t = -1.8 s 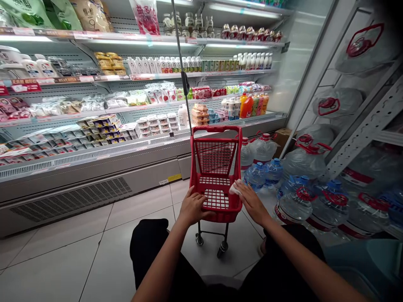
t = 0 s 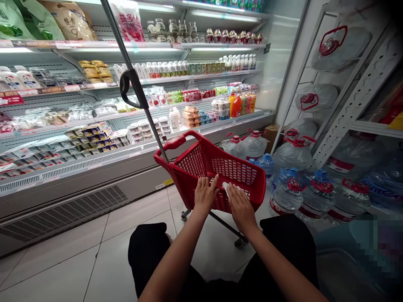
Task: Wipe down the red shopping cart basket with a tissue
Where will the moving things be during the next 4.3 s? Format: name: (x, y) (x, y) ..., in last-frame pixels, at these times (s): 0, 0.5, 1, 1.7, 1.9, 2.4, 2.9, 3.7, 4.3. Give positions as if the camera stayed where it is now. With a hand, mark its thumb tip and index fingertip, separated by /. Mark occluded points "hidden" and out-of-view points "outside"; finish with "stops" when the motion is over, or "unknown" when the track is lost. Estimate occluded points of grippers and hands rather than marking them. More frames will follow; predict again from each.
white tissue: (227, 187) (236, 181) (198, 176) (232, 177) (235, 177) (243, 178) (207, 177) (229, 182) (240, 191)
left hand: (217, 189)/(218, 175) (196, 182)/(197, 173) (198, 182)/(194, 168) (200, 180)/(197, 174) (206, 181)/(202, 170) (202, 184)/(201, 175) (196, 180)/(194, 172) (214, 188)/(212, 174) (212, 189)/(211, 176)
right hand: (232, 201)/(228, 186) (241, 192)/(239, 178) (200, 188)/(195, 175) (236, 185)/(232, 174) (207, 185)/(202, 172) (250, 184)/(245, 174) (217, 190)/(209, 177) (236, 195)/(227, 182) (249, 196)/(237, 182)

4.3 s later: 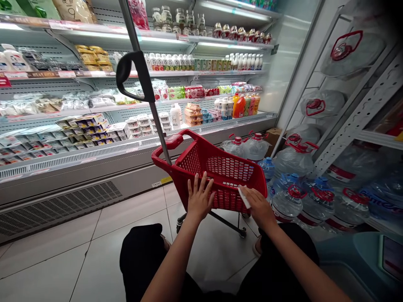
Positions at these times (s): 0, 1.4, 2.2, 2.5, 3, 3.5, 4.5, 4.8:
red shopping cart: (212, 174) (207, 176) (200, 178) (199, 180) (196, 186) (202, 189) (214, 184) (214, 186)
white tissue: (244, 197) (217, 205) (213, 218) (215, 212) (218, 203) (221, 194) (234, 191) (253, 173)
left hand: (215, 193)/(214, 179) (207, 186)/(197, 173) (208, 199)/(200, 186) (215, 212)/(209, 193) (189, 197)/(182, 184) (196, 214)/(194, 196) (197, 207)/(193, 189) (197, 205)/(191, 187)
right hand: (252, 202)/(241, 187) (228, 213)/(215, 194) (230, 226)/(213, 216) (234, 211)/(222, 210) (212, 237)/(197, 229) (233, 196)/(218, 188) (247, 199)/(232, 187) (264, 181)/(252, 168)

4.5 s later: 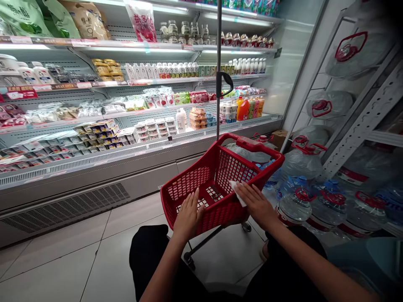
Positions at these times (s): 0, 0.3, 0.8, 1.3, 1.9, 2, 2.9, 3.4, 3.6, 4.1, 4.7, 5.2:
red shopping cart: (219, 185) (219, 186) (219, 185) (220, 185) (222, 186) (222, 186) (223, 182) (222, 181) (222, 182) (222, 181) (217, 173) (218, 173)
white tissue: (239, 192) (257, 174) (217, 203) (253, 176) (260, 171) (255, 174) (265, 162) (228, 193) (248, 178) (231, 186) (213, 200) (218, 195)
left hand: (202, 206)/(198, 190) (203, 205)/(197, 188) (208, 204)/(202, 187) (209, 205)/(203, 188) (214, 207)/(207, 189) (215, 205)/(208, 187) (215, 200)/(213, 185) (232, 203)/(225, 183) (222, 201)/(225, 188) (205, 205)/(205, 190) (214, 210)/(206, 188) (215, 216)/(202, 186)
right hand: (251, 200)/(236, 187) (269, 182)/(256, 170) (221, 214)/(204, 203) (254, 187)/(245, 173) (269, 181)/(261, 166) (260, 185)/(252, 170) (266, 174)/(257, 160) (230, 208)/(219, 199) (256, 183)/(244, 172) (242, 189)/(229, 177) (219, 197)/(209, 189) (217, 208)/(209, 195)

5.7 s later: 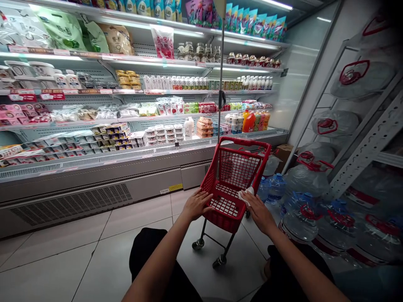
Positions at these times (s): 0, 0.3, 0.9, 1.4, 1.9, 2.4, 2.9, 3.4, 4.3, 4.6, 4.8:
red shopping cart: (232, 182) (232, 183) (221, 181) (215, 182) (211, 182) (213, 185) (216, 188) (219, 189) (228, 189) stops
white tissue: (246, 195) (251, 186) (244, 210) (243, 208) (248, 207) (257, 206) (259, 214) (234, 203) (237, 195) (232, 197) (231, 196)
left hand: (214, 209)/(213, 195) (223, 215)/(219, 196) (243, 239)/(239, 208) (232, 230)/(231, 198) (234, 227)/(234, 201) (247, 232)/(248, 206) (220, 208)/(224, 187) (222, 209)/(226, 190) (217, 205)/(228, 185) (220, 203)/(230, 184) (218, 202)/(227, 184)
right hand: (246, 206)/(240, 193) (251, 195)/(245, 186) (239, 227)/(234, 211) (243, 224)/(238, 209) (257, 222)/(253, 207) (261, 220)/(258, 204) (263, 230)/(256, 213) (240, 216)/(232, 200) (241, 205)/(236, 191) (232, 202)/(227, 188) (220, 201)/(216, 187)

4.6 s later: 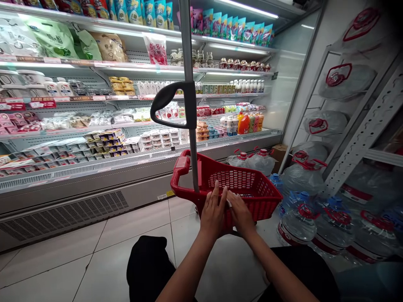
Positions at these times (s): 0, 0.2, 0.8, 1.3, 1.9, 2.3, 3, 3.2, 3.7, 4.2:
red shopping cart: (225, 192) (226, 192) (224, 193) (221, 192) (214, 190) (209, 189) (204, 189) (205, 188) (209, 192) (212, 192)
white tissue: (229, 200) (229, 200) (228, 199) (253, 205) (256, 211) (239, 219) (243, 207) (231, 219) (226, 225) (216, 236)
left hand: (217, 208)/(227, 188) (216, 206)/(223, 188) (225, 210)/(227, 192) (219, 211)/(224, 192) (221, 210)/(219, 190) (223, 213)/(222, 197) (210, 215)/(206, 198) (208, 213)/(207, 196) (211, 217)/(205, 199) (214, 215)/(210, 197)
right hand: (230, 206)/(224, 192) (217, 206)/(213, 191) (233, 207)/(226, 192) (255, 211)/(248, 197) (260, 222)/(253, 206) (242, 227)/(234, 212) (250, 218)/(237, 208) (233, 225)/(224, 216) (239, 233)/(225, 226) (225, 244)/(209, 238)

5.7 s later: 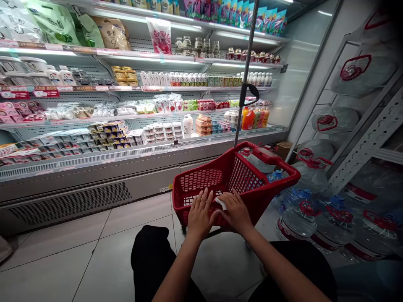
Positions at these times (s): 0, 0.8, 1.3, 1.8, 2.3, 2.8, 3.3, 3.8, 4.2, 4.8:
red shopping cart: (230, 190) (239, 196) (239, 193) (239, 191) (233, 183) (228, 181) (229, 182) (233, 187) (228, 186) (226, 184)
white tissue: (220, 202) (292, 187) (264, 193) (245, 196) (230, 193) (243, 188) (223, 208) (254, 190) (249, 200) (232, 226)
left hand: (218, 210)/(214, 193) (218, 210)/(211, 191) (220, 212)/(219, 194) (224, 216)/(222, 197) (219, 218)/(212, 199) (204, 211)/(200, 194) (213, 216)/(208, 199) (217, 221)/(218, 199) (214, 222)/(211, 198) (226, 226)/(226, 206)
right hand: (221, 207)/(216, 198) (301, 209)/(287, 189) (278, 207)/(261, 193) (255, 210)/(242, 195) (236, 202)/(225, 189) (252, 196)/(239, 183) (235, 218)/(220, 209) (262, 196)/(250, 185) (256, 216)/(249, 201) (244, 234)/(229, 219)

